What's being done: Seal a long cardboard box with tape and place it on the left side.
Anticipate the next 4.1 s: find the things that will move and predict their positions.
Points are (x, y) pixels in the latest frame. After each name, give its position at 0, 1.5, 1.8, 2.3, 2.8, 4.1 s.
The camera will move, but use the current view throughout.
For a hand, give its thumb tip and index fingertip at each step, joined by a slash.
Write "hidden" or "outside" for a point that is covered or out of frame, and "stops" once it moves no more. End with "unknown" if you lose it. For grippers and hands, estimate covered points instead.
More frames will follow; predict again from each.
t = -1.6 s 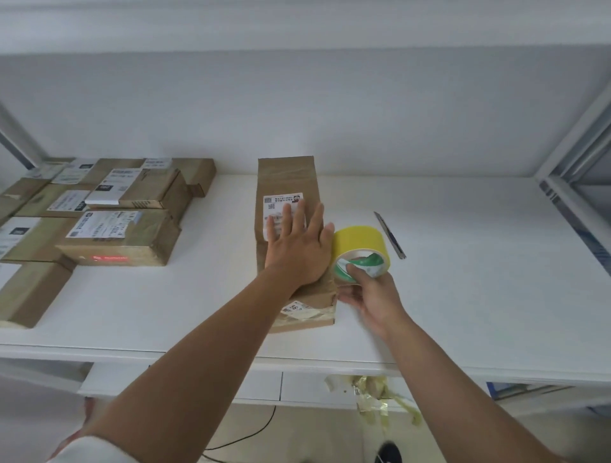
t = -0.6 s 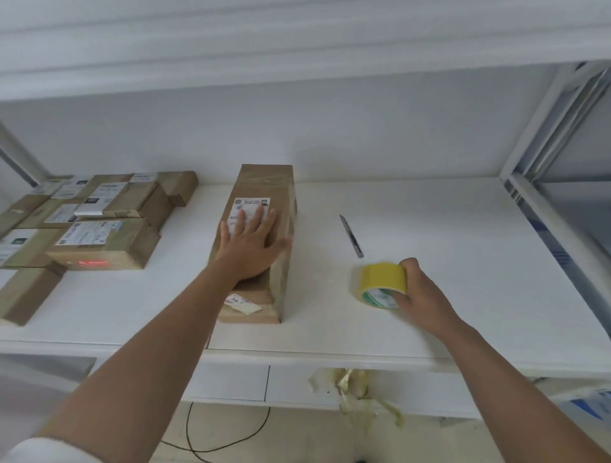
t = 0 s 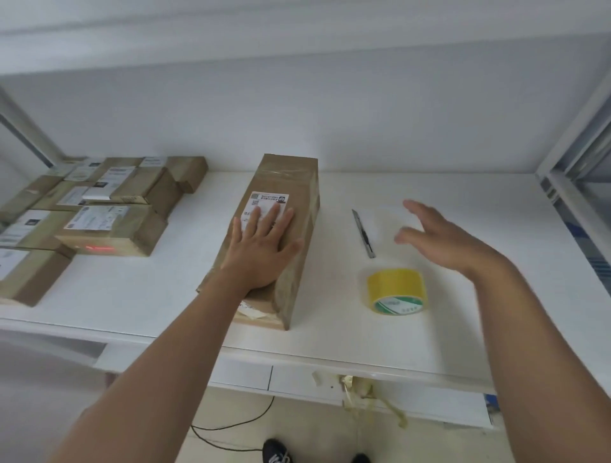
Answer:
slim metal utility knife: (364, 234) (339, 207) (319, 231) (318, 229) (318, 227) (371, 233)
left hand: (298, 239)/(290, 205) (277, 225)/(282, 211) (278, 226)/(283, 211) (278, 226)/(283, 212) (278, 226)/(284, 212) (291, 257)/(281, 208)
right hand: (394, 235)/(401, 202) (333, 200)/(335, 210) (320, 218)/(312, 233) (320, 216)/(312, 230) (321, 215)/(315, 228) (357, 269)/(359, 280)

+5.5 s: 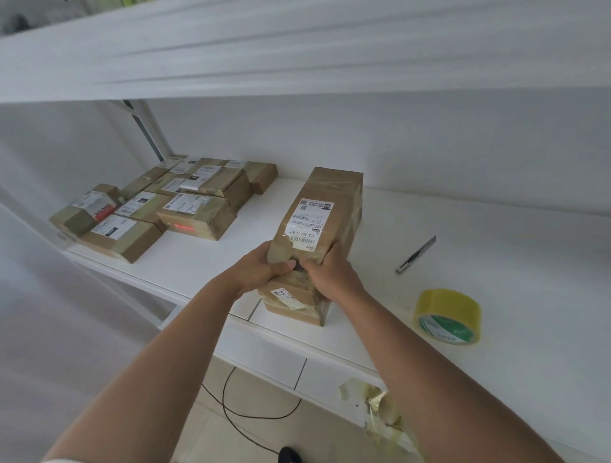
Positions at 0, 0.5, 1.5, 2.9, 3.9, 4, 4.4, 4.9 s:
long cardboard box: (315, 239) (313, 240) (259, 213) (256, 190) stops
yellow tape roll: (447, 317) (447, 317) (447, 317) (447, 317) (447, 317) (447, 317) (440, 322) (430, 314)
left hand: (297, 264)/(294, 252) (281, 249)/(288, 252) (208, 224)/(223, 226) (217, 201)/(220, 182) (293, 247)/(284, 255) (318, 260)/(324, 267) (394, 307)/(388, 319) (409, 314)/(410, 316)
right hand: (305, 256)/(331, 245) (314, 245)/(323, 244) (230, 231)/(244, 226) (253, 184)/(257, 199) (316, 236)/(314, 243) (344, 242)/(350, 244) (425, 294)/(441, 307) (423, 304)/(437, 325)

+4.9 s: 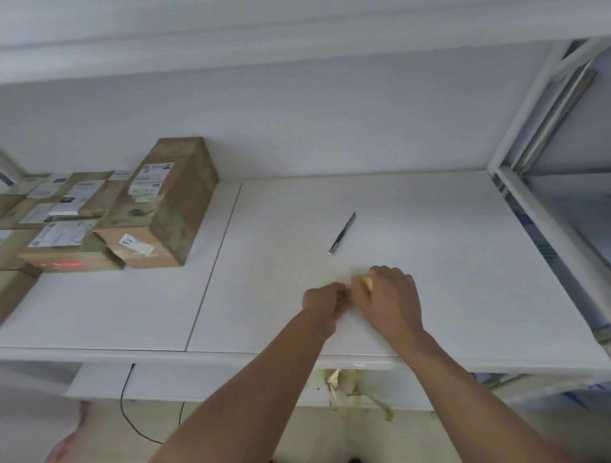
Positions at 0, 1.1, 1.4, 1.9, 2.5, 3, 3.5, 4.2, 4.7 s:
yellow tape roll: (368, 286) (390, 290) (425, 280) (453, 283) (475, 275) (488, 283) stops
slim metal utility knife: (342, 233) (342, 233) (342, 233) (342, 233) (354, 233) (392, 245) (374, 262) (378, 279) (411, 256)
left hand: (348, 291)/(350, 292) (358, 268)/(357, 271) (387, 277)/(386, 273) (365, 255)/(369, 247) (343, 246)/(344, 249) (366, 263)/(372, 255) (379, 260)/(386, 256) (379, 267)/(389, 268) (351, 287)/(359, 288)
right hand: (359, 279)/(375, 294) (401, 286)/(402, 296) (437, 290)/(437, 295) (435, 297)/(442, 298) (468, 285)/(469, 285) (385, 249)/(373, 255) (381, 265)/(374, 300) (379, 291)/(379, 291) (420, 274)/(408, 266)

